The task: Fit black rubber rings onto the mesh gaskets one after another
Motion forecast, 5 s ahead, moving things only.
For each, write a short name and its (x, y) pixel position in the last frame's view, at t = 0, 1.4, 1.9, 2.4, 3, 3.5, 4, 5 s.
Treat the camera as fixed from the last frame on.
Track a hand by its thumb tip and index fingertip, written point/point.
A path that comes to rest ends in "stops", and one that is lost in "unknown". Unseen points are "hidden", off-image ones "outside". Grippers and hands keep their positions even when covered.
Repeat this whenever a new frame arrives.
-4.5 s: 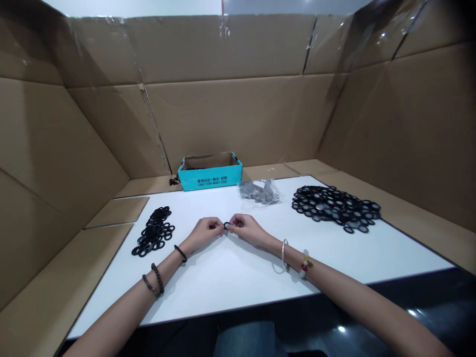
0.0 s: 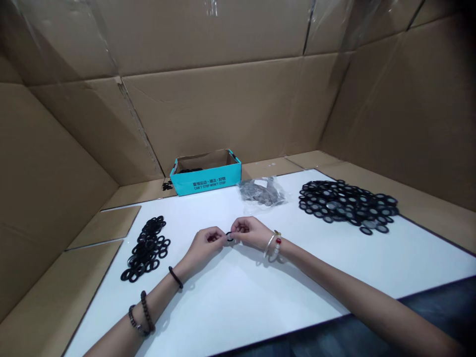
black rubber ring: (230, 237) (228, 233) (227, 234) (226, 234) (219, 254) (220, 242) (221, 232) (224, 237)
round metal mesh gasket: (231, 237) (235, 231) (234, 229) (243, 214) hidden hidden hidden (226, 233)
left hand: (228, 237)/(225, 243) (227, 234)/(224, 242) (227, 234)/(225, 241) (223, 234)/(221, 242) (218, 241)/(219, 231) (219, 247)/(221, 243) (223, 237)/(219, 228) (224, 236)/(222, 237)
right hand: (229, 237)/(233, 235) (232, 233)/(236, 228) (231, 231)/(238, 226) (243, 217)/(239, 214) (246, 228)/(240, 231) (243, 260)/(243, 244) (246, 321)/(249, 320) (225, 236)/(229, 229)

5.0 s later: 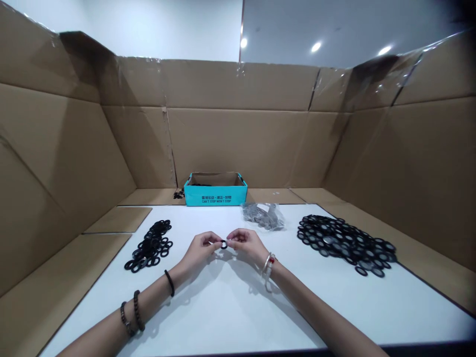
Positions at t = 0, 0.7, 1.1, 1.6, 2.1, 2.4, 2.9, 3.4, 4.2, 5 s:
right hand: (225, 244)/(229, 240) (224, 241)/(227, 246) (223, 242)/(228, 246) (225, 247)/(230, 249) (227, 240)/(228, 245) (224, 241)/(227, 246) (228, 246)/(231, 251) (226, 245)/(232, 251) (227, 245)/(232, 254) (225, 248)/(236, 261)

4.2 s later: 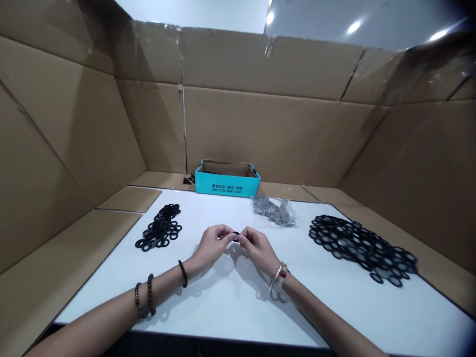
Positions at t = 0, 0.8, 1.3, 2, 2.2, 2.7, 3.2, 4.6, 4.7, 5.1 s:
black rubber ring: (236, 236) (237, 236) (239, 234) (238, 240) (237, 245) (241, 235) (246, 238) (237, 239) stops
round metal mesh gasket: (236, 237) (238, 236) (239, 234) (238, 241) (239, 240) (241, 235) (246, 238) (237, 239) stops
left hand: (236, 235)/(235, 240) (242, 236)/(237, 237) (240, 238)/(242, 244) (238, 243)/(236, 245) (234, 248)/(235, 249) (243, 237)/(243, 246) (244, 243)/(243, 240) (241, 240)/(239, 244) stops
right hand: (238, 236)/(242, 246) (237, 239)/(247, 253) (243, 238)/(240, 253) (240, 246)/(244, 258) (241, 251)/(244, 264) (244, 239)/(239, 254) (245, 240)/(241, 255) stops

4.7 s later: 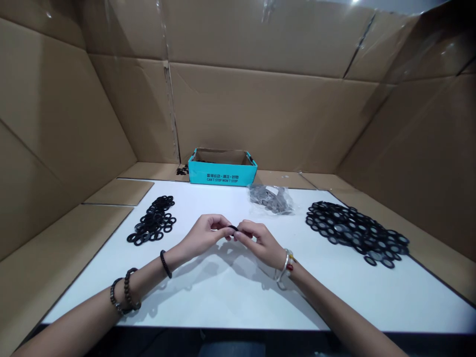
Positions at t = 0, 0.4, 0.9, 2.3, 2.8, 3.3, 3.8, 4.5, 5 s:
black rubber ring: (233, 229) (235, 230) (234, 230) (233, 233) (233, 229) (231, 226) (236, 231) (246, 224) hidden
round metal mesh gasket: (233, 229) (235, 230) (234, 230) (233, 233) (233, 229) (231, 226) (236, 231) (246, 224) hidden
left hand: (236, 231)/(234, 234) (238, 234)/(234, 233) (236, 230)/(233, 235) (235, 235)/(230, 237) (237, 228)/(232, 234) (232, 227)/(226, 228) (242, 232)/(236, 237) (237, 226)/(231, 220) (163, 213)/(161, 212)
right hand: (236, 233)/(238, 245) (238, 232)/(241, 243) (237, 231)/(232, 229) (236, 241)/(234, 228) (233, 238)/(232, 224) (231, 235)/(233, 217) (233, 239)/(231, 222) (243, 226)/(249, 224) unknown

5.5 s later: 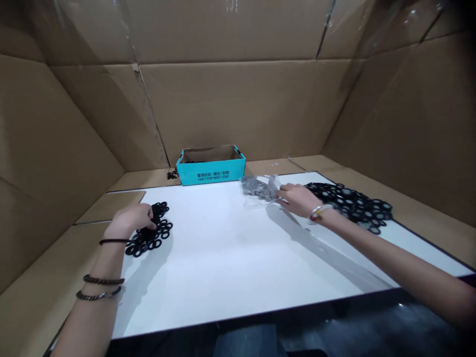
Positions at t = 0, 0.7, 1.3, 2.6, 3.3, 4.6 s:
black rubber ring: hidden (196, 208) (216, 217) (229, 221) (232, 224) (228, 230)
round metal mesh gasket: hidden hidden (230, 219) (230, 221) (232, 225) (228, 231)
left hand: (155, 225)/(150, 219) (197, 214)/(195, 208) (216, 223)/(219, 214) (230, 221)/(227, 224) (231, 224)/(228, 225) (231, 232)/(228, 236)
right hand: (277, 199)/(277, 200) (264, 193)/(262, 195) (230, 218)/(235, 217) (232, 220)/(234, 224) (230, 227)/(236, 230) (231, 231)/(237, 238)

